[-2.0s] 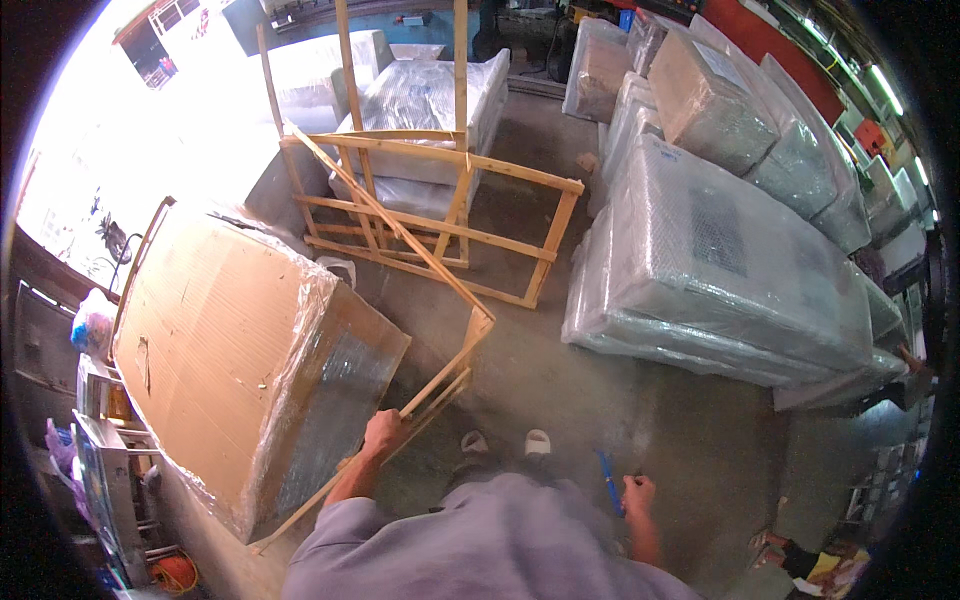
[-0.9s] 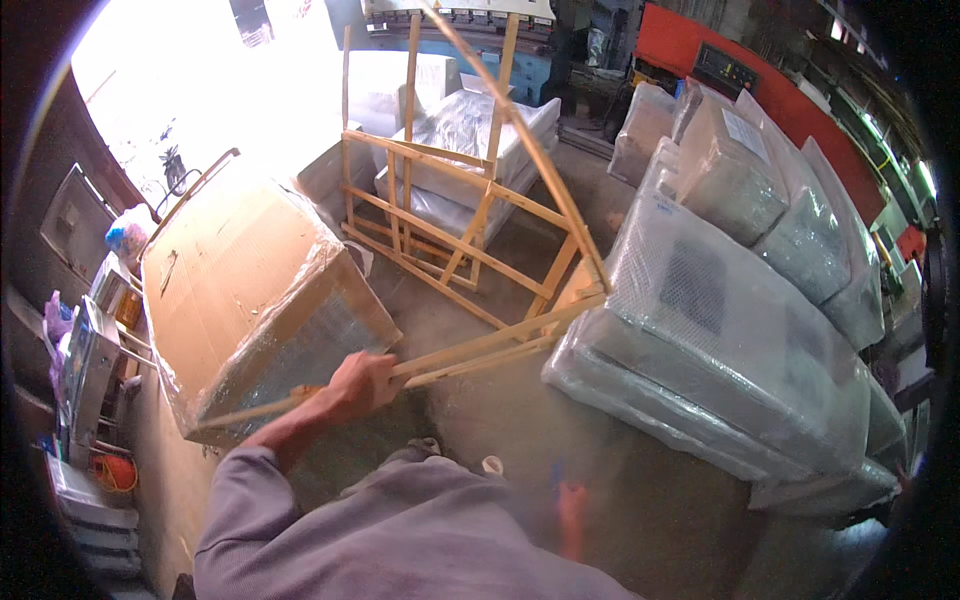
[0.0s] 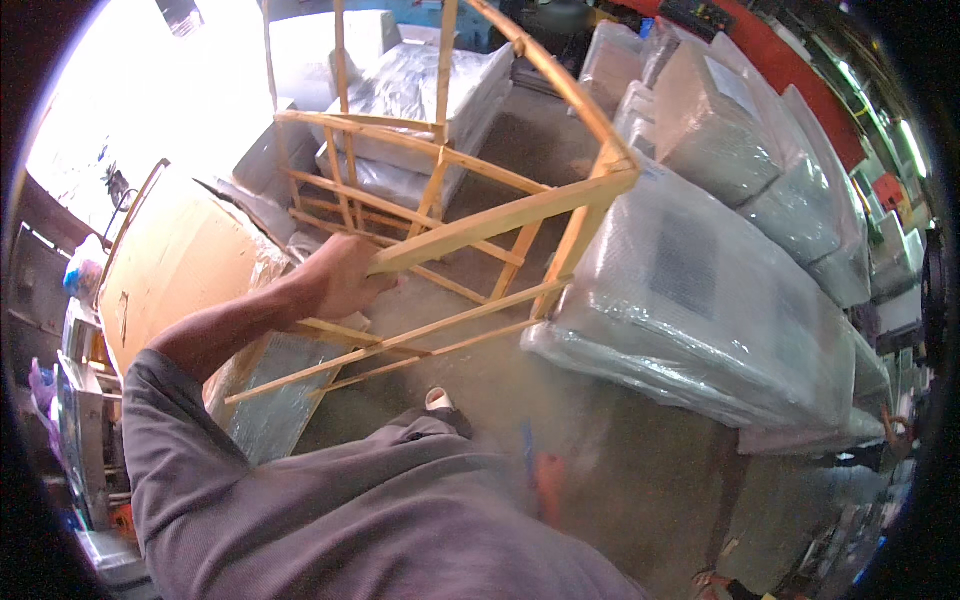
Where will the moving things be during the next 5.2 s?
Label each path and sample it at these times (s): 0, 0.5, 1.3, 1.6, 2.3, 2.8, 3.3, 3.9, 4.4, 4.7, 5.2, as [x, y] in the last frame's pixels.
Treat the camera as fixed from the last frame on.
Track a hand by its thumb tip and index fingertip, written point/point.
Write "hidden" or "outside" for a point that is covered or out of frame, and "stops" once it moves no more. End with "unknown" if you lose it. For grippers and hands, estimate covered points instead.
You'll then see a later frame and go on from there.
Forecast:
wooden crate frame with a protruding slat: [458, 285] [447, 292] [481, 134] [461, 106] [420, 148] [414, 169] [439, 193] [424, 205] [437, 216] [438, 215] [419, 216]
blue pry bar: [530, 450] [534, 422] [565, 432] [527, 428] [521, 422] [516, 417] [501, 407] [488, 429] [499, 428] [498, 426] [516, 400]
left hand: [395, 284]/[378, 279] [427, 206]/[392, 197] outside [495, 18]/[472, 10] [411, 110]/[404, 103] [432, 145]/[429, 136] [464, 190]/[462, 181] [452, 198]/[451, 194] [450, 212]/[452, 204] [449, 215]/[461, 198] [448, 221]/[444, 197]
right hand: [542, 456]/[547, 458] [554, 429]/[558, 437] [577, 422]/[583, 423] [538, 430]/[541, 435] [509, 449]/[507, 455] [536, 445]/[530, 447] [516, 436]/[513, 445] [505, 457]/[500, 466] [513, 453]/[509, 461] [510, 448]/[510, 458] [535, 417]/[543, 428]

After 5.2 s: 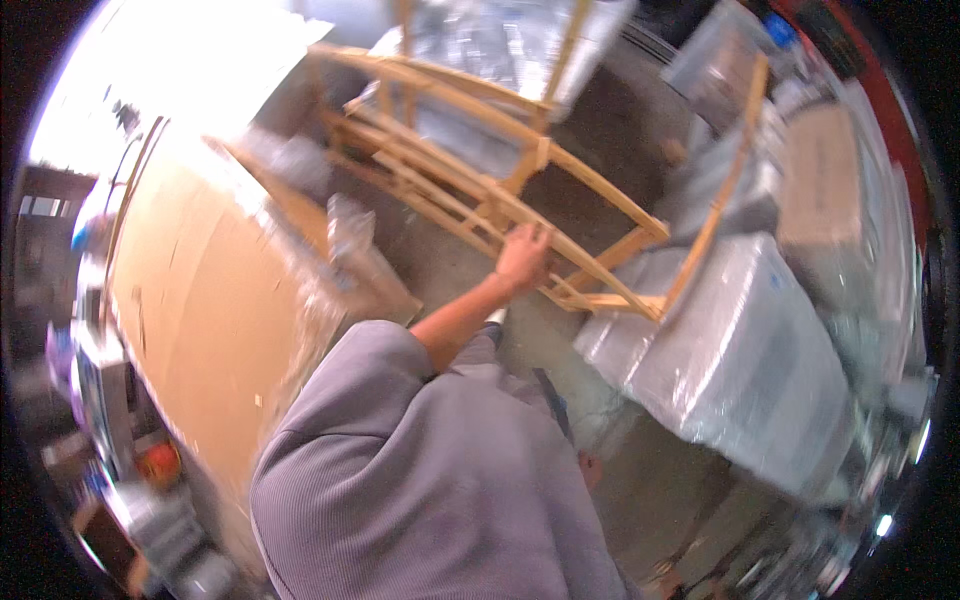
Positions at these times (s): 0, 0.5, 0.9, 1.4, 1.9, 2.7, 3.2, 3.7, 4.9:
wooden crate frame with a protruding slat: [507, 240] [497, 274] stops
blue pry bar: [566, 427] [587, 402] [570, 409] [478, 418] hidden hidden [201, 427] [144, 368] [138, 329]
rectangular wooden crate frame with crossbars: [134, 187] [134, 187] [134, 187] [134, 187] [134, 187] [134, 187] [134, 187] [134, 187] [130, 206]
left hand: [547, 267]/[546, 233] [419, 445]/[406, 437] [416, 476]/[409, 466] [369, 512]/[373, 505] [256, 523]/[252, 515] [244, 507]/[250, 510] [118, 368]/[122, 364] [102, 286]/[107, 281] [116, 250]/[119, 253]
right hand: [580, 450]/[583, 459] [593, 403]/[600, 405] [571, 393]/[575, 396] [475, 408]/[484, 403] [384, 448]/[392, 439] [261, 483]/[275, 486] [196, 421]/[209, 428] [140, 350]/[149, 364] [135, 311]/[143, 323]

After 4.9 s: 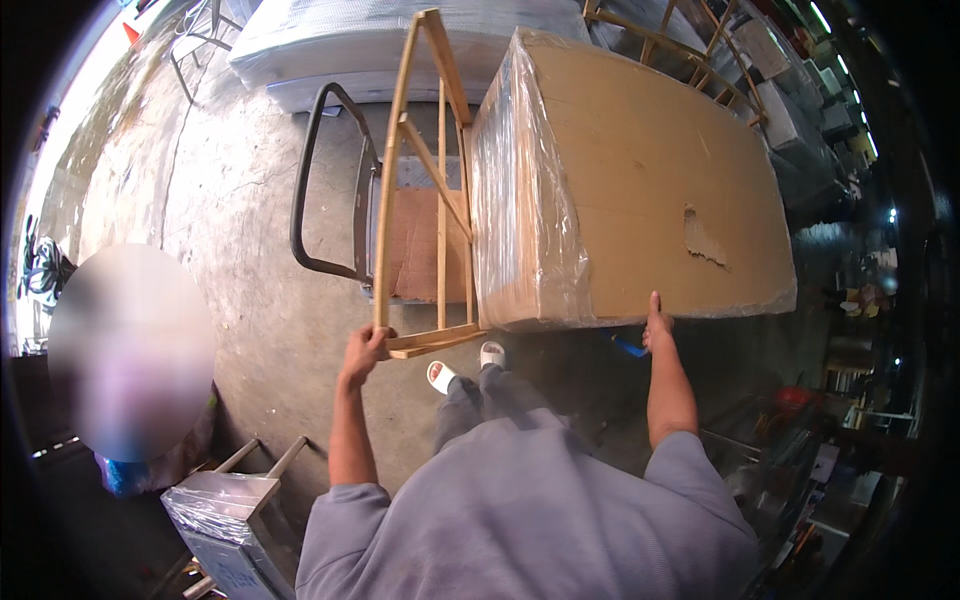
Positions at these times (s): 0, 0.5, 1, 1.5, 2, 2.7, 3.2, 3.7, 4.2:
blue pry bar: [627, 346] [621, 346] [619, 347] [616, 346] [601, 379] [562, 426] [511, 379] [481, 343] [475, 334]
rectangular wooden crate frame with crossbars: [438, 183] [423, 193] [445, 184] [484, 196] [488, 207] [446, 199] [426, 194] [415, 192] [425, 191]
left hand: [388, 330]/[394, 333] [335, 327]/[337, 336] [392, 331]/[377, 324] [438, 360]/[424, 346] [477, 394]/[473, 377] [395, 298]/[384, 297] [366, 305]/[367, 319] [345, 316]/[348, 327] [348, 319]/[351, 329]
right hand: [656, 289]/[648, 311] [655, 292]/[645, 319] [652, 292]/[636, 317] [646, 293]/[622, 310] [627, 357]/[620, 369] [590, 420]/[593, 422] [539, 380]/[542, 387] [516, 352]/[511, 359] [508, 337]/[501, 343]

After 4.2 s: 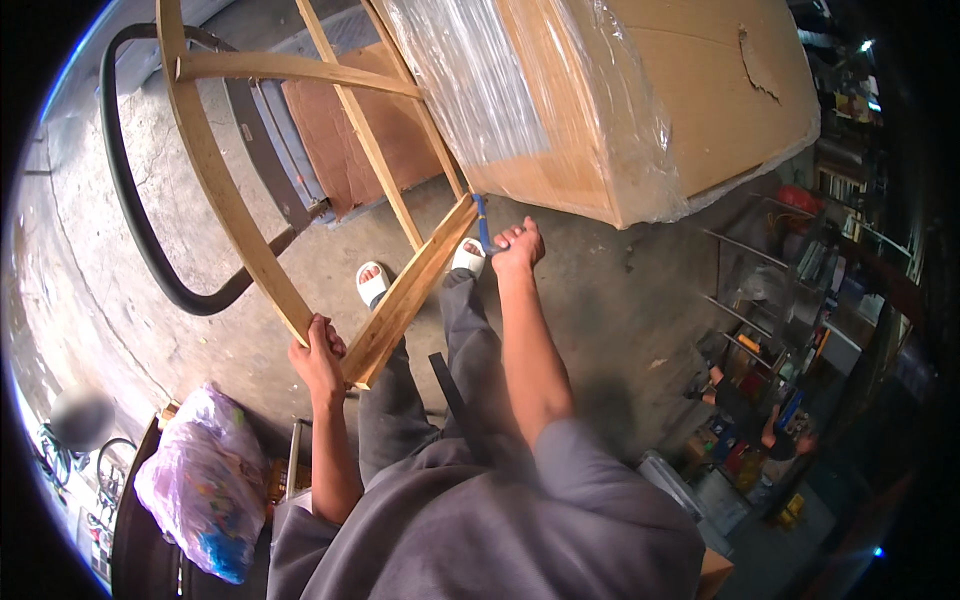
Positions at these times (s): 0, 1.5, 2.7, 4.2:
blue pry bar: [483, 228] [488, 195] [547, 268] [470, 194]
rectangular wooden crate frame with crossbars: [330, 73] [383, 69] [364, 76] [362, 74]
left hand: [316, 316]/[327, 324] [298, 321]/[308, 324] [271, 325]/[282, 325] [278, 329]/[289, 331]
right hand: [528, 217]/[522, 229] [587, 188]/[584, 190] [584, 270]/[590, 259] [622, 243]/[621, 244]

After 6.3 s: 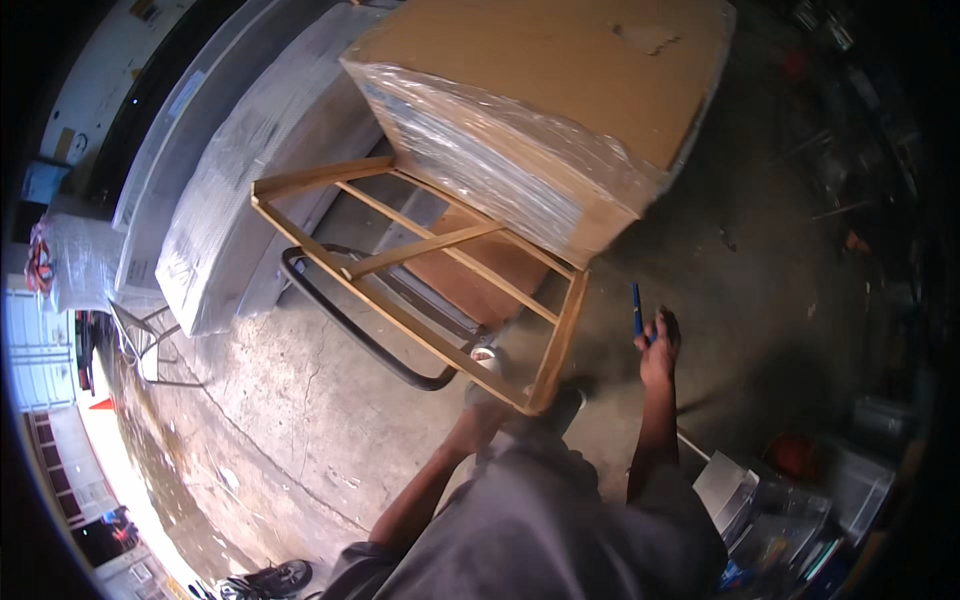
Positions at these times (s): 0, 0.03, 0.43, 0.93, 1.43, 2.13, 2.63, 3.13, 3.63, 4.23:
blue pry bar: [638, 313] [634, 310] [541, 289] [391, 196] [374, 162] [371, 164] [352, 149] [364, 146] stops
rectangular wooden crate frame with crossbars: [435, 243] [435, 243] [435, 243] [459, 259] [444, 256] [423, 242] [438, 239] stops
left hand: [500, 408]/[502, 398] [491, 406]/[494, 396] [299, 291]/[302, 286] [283, 209]/[294, 219] [295, 217]/[299, 218] stops
right hand: [660, 317]/[657, 315] [661, 318]/[657, 318] [583, 290]/[584, 303] [431, 179]/[428, 196] [396, 149]/[397, 156] [389, 152]/[388, 159] [351, 160]/[366, 153] [362, 159]/[378, 153] [365, 157]/[379, 148] [366, 148]/[377, 138]

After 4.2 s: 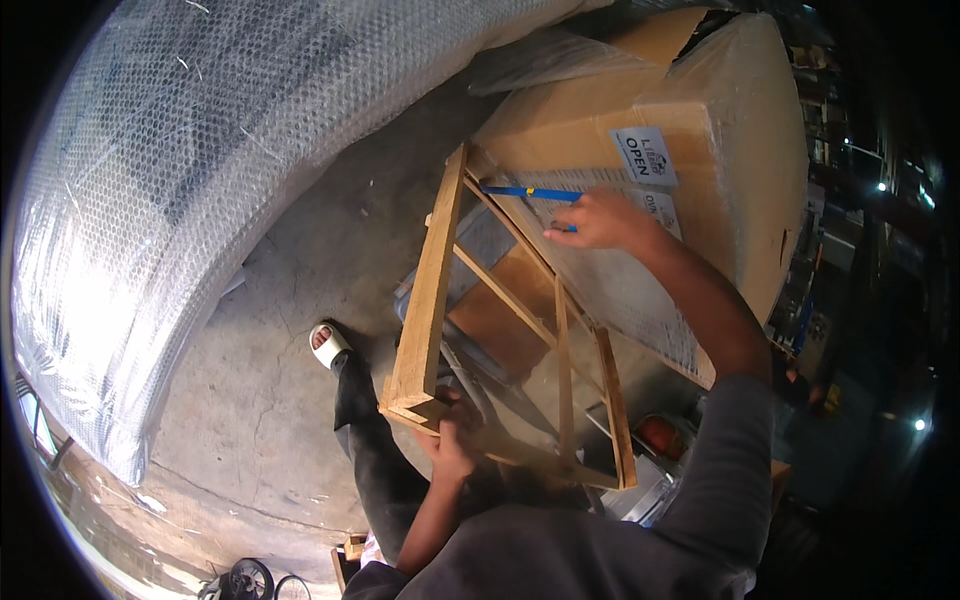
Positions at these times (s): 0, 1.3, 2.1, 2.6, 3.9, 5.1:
blue pry bar: [533, 192] [497, 190] [494, 147] [512, 134] [543, 220] [524, 223]
rectangular wooden crate frame with crossbars: [561, 354] [570, 347] [563, 332] [559, 330] [580, 343] [575, 350]
left hand: [451, 406]/[449, 391] [438, 416]/[435, 401] [434, 433]/[421, 410] [436, 441]/[421, 415] [428, 427]/[418, 418] [436, 426]/[423, 413]
right hand: [556, 234]/[577, 225] [518, 199]/[527, 195] [462, 109]/[468, 104] [511, 83]/[520, 78] [552, 289]/[532, 283] [540, 297]/[533, 290]

